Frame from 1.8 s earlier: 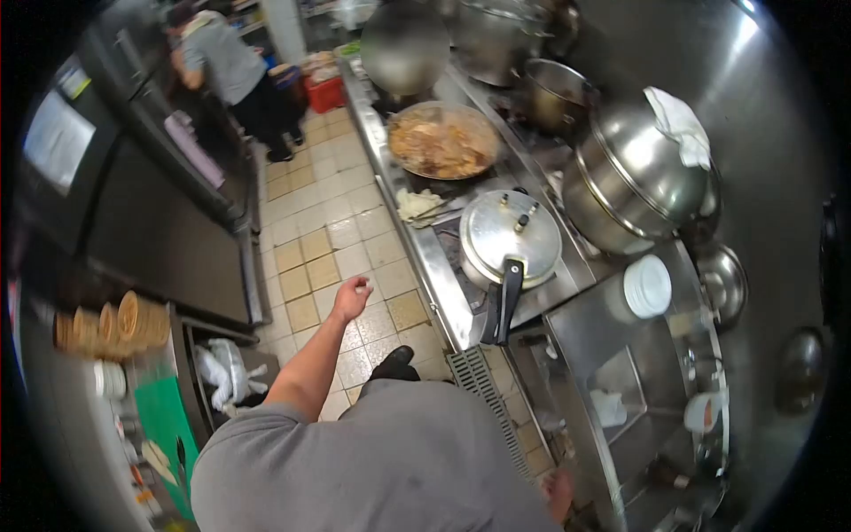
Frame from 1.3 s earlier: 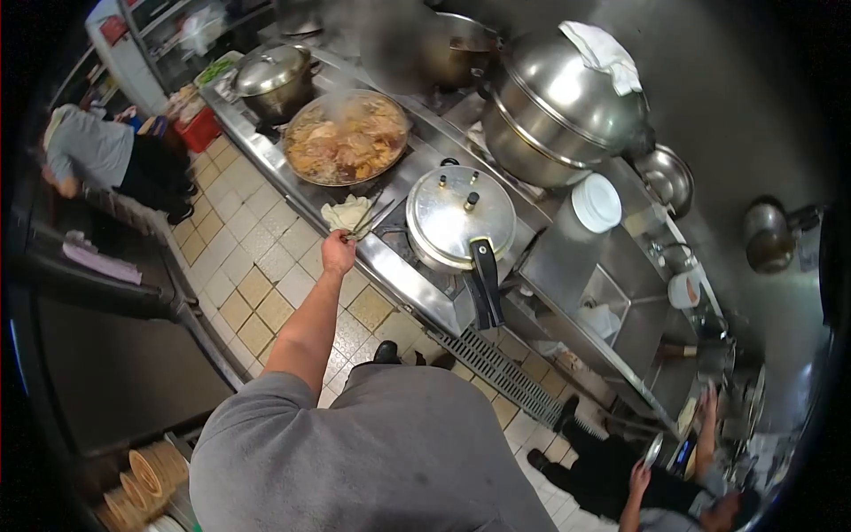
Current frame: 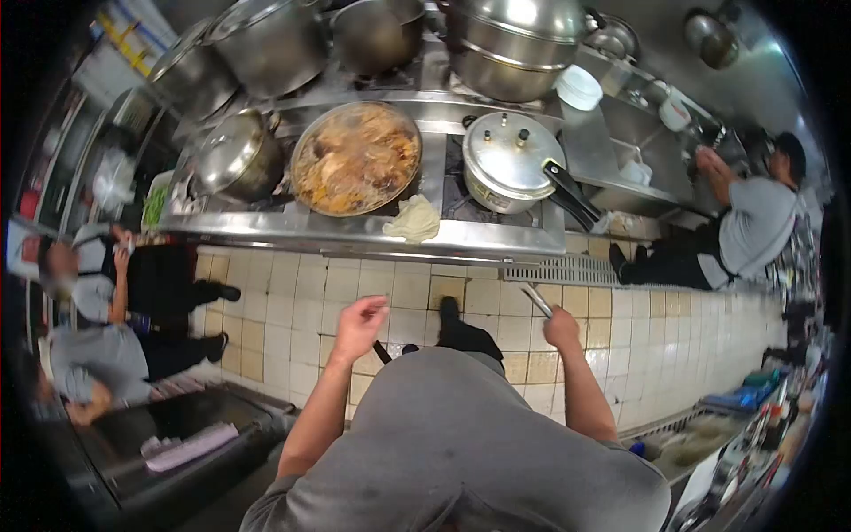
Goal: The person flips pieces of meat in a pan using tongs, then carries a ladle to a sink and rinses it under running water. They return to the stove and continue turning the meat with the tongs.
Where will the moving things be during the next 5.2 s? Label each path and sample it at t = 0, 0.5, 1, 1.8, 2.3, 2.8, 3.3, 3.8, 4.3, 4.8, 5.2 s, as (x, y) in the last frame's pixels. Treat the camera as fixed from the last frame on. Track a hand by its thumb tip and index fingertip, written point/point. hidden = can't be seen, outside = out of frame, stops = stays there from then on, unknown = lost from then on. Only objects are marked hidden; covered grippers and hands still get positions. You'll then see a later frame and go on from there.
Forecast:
metal tongs: (537, 301) (457, 233) (381, 178) (392, 113) (393, 125) (375, 132) (336, 184) (322, 180) (321, 170) (391, 159) (380, 177)
browned piece of meat: (339, 170) (339, 170) (339, 170) (339, 170) (339, 170) (339, 170) (339, 170) (339, 170) (320, 148) (308, 147) (308, 147)
browned piece of meat: hidden (378, 127) (378, 127) (378, 127) (368, 127) (338, 118) (320, 112) stops
browned piece of meat: hidden (378, 165) (378, 165) (378, 165) (378, 165) (378, 165) (378, 165) (378, 165) (378, 165) (352, 164) (306, 151)
left hand: (386, 307)/(385, 296) (273, 208)/(266, 198) (279, 192)/(275, 189) (279, 192)/(275, 176) stops
right hand: (544, 317)/(546, 310) (471, 256)/(476, 249) (389, 189)/(398, 178) (404, 103)/(406, 104) (403, 122)/(408, 122) (398, 132)/(402, 133) (356, 187)/(360, 188) (343, 185)/(347, 187) (336, 174)/(340, 173) (416, 157)/(416, 157) (400, 172)/(403, 174)

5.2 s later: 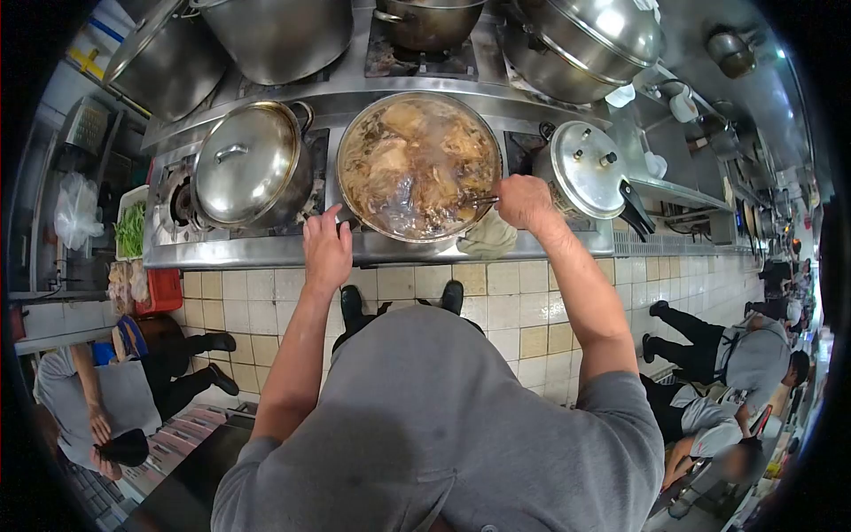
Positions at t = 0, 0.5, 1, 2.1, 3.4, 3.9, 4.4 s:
metal tongs: (479, 201) (445, 215) (502, 139) (487, 180) (497, 169) (491, 178) (495, 172)
browned piece of meat: (459, 140) (459, 140) (459, 140) (463, 158) (464, 172) (459, 185) (454, 194)
browned piece of meat: (436, 189) (395, 196) stops
right hand: (508, 198)/(506, 198) (472, 219)/(472, 211) (521, 148)/(521, 141) (516, 181)/(515, 179) (515, 173)/(514, 172) (513, 186)/(512, 186) (519, 175)/(519, 176)

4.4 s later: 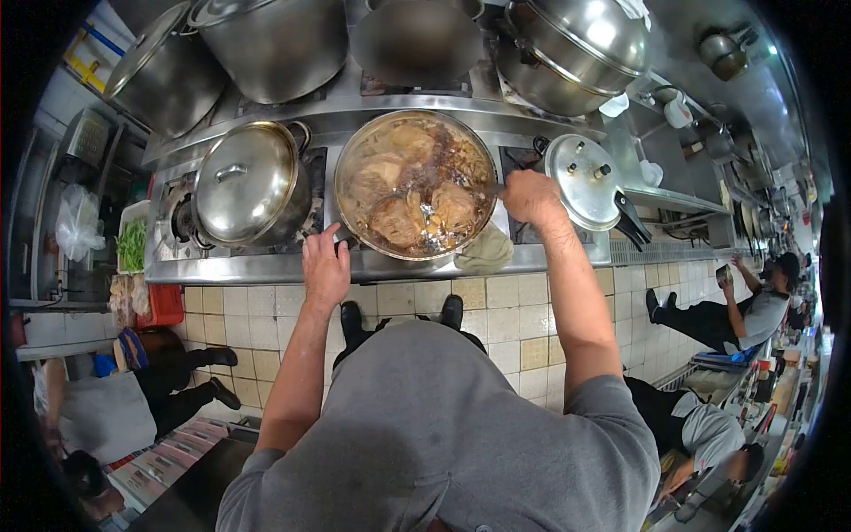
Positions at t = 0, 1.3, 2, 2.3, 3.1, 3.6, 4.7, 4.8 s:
metal tongs: (489, 189) (462, 177) (393, 160) (396, 154) (419, 134) (444, 138) (497, 218) (494, 219)
browned piece of meat: (379, 176) (379, 176) (374, 174) (376, 165) (394, 144) (410, 140) (410, 154) (410, 154)
browned piece of meat: (412, 141) (436, 159) hidden hidden hidden hidden (460, 175) (460, 175)
right hand: (513, 192)/(513, 193) (484, 187)/(484, 185) (415, 163)/(418, 160) (418, 160)/(419, 158) (435, 145)/(438, 141) (458, 151)/(460, 147) (517, 219)/(518, 220) (511, 227)/(510, 226)

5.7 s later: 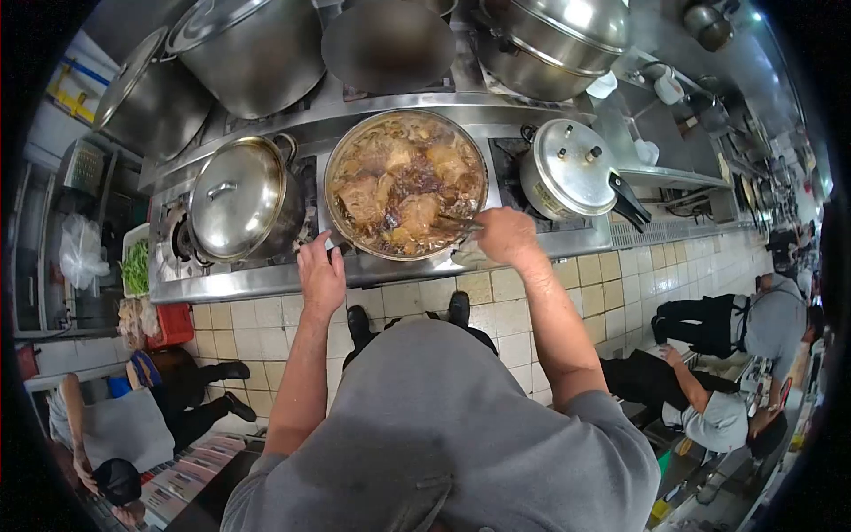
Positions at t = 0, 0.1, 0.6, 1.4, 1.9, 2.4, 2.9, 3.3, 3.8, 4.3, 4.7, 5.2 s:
metal tongs: (459, 225) (475, 207) (469, 213) (459, 209) (457, 206) (410, 136) (410, 135) (436, 138) (461, 155) (399, 155) (375, 160) (395, 146)
browned piece of meat: (392, 156) (392, 156) (392, 156) (392, 156) (392, 156) (392, 156) (392, 156) (405, 150) (421, 150) (417, 156) stops
browned piece of meat: (420, 213) (403, 227) stops
browned piece of meat: (362, 199) (362, 199) (362, 199) (362, 199) (362, 199) (362, 199) (362, 199) (362, 199) (362, 199) (362, 199) (355, 185) (360, 167)
right hand: (484, 231)/(486, 226) (489, 216)/(493, 210) (479, 203)/(481, 201) (482, 225)/(484, 223) (474, 217)/(480, 215) (433, 143)/(438, 134) (429, 136)/(437, 130) (454, 142)/(464, 139) (473, 156)/(485, 152) (425, 162)/(432, 154) (394, 160)/(399, 155) (414, 150)/(418, 146)

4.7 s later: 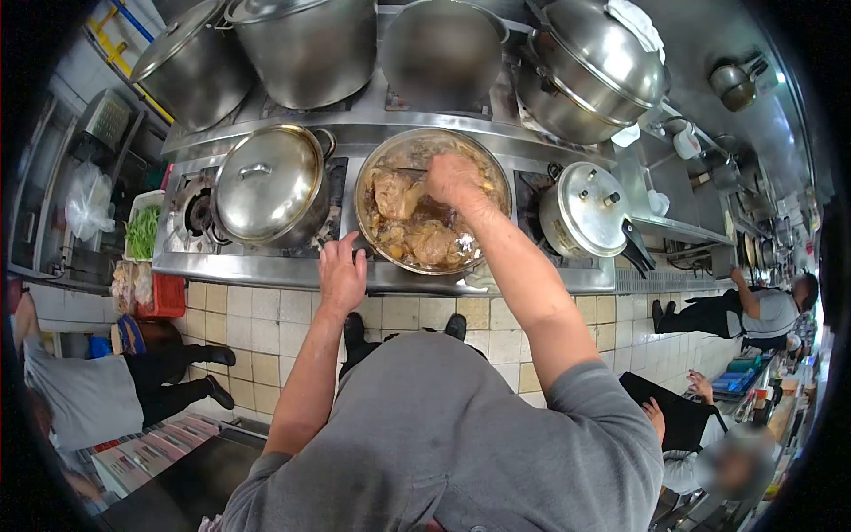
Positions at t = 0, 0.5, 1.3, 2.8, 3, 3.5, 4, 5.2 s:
metal tongs: (414, 173) (434, 163) (487, 228) (503, 220) (497, 231) (499, 218) (478, 165) (507, 191)
browned piece of meat: (463, 176) (463, 176) (463, 176) (463, 176) (463, 176) (463, 176) (463, 176) (472, 193)
browned piece of meat: (478, 213) (478, 213) (478, 213) (482, 221) (475, 225) (463, 234) stops
browned piece of meat: (394, 193) (400, 176) (409, 169) stops
right hand: (432, 175)/(436, 172) (451, 170)/(455, 166) (507, 228)/(509, 224) (521, 228)/(525, 230) (517, 238)/(521, 240) (512, 226)/(520, 230) (491, 171)/(499, 172) (526, 200)/(527, 199)

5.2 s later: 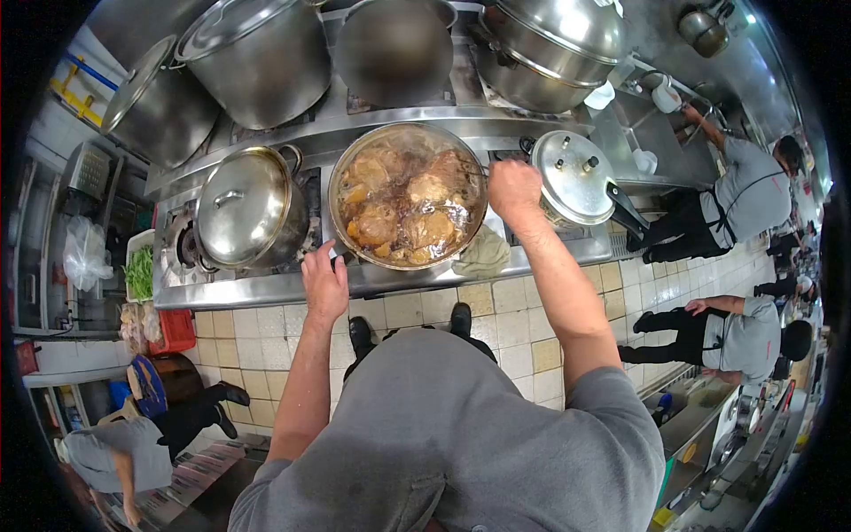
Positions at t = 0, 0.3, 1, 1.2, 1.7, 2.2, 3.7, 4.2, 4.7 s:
metal tongs: (476, 173) (435, 173) (479, 181) (478, 178) (463, 204) (448, 204) (476, 168) (468, 189) (438, 232)
browned piece of meat: (436, 182) (425, 187) (428, 183) (428, 183) (428, 183) (428, 183) (435, 158) (429, 169) (429, 169)
right hand: (496, 179)/(498, 178) (460, 171)/(460, 170) (502, 189)/(502, 188) (496, 185)/(506, 185) (480, 205)/(490, 208) (474, 210)/(475, 206) (484, 164)/(488, 165) (487, 199)/(491, 193) (458, 245)/(463, 236)

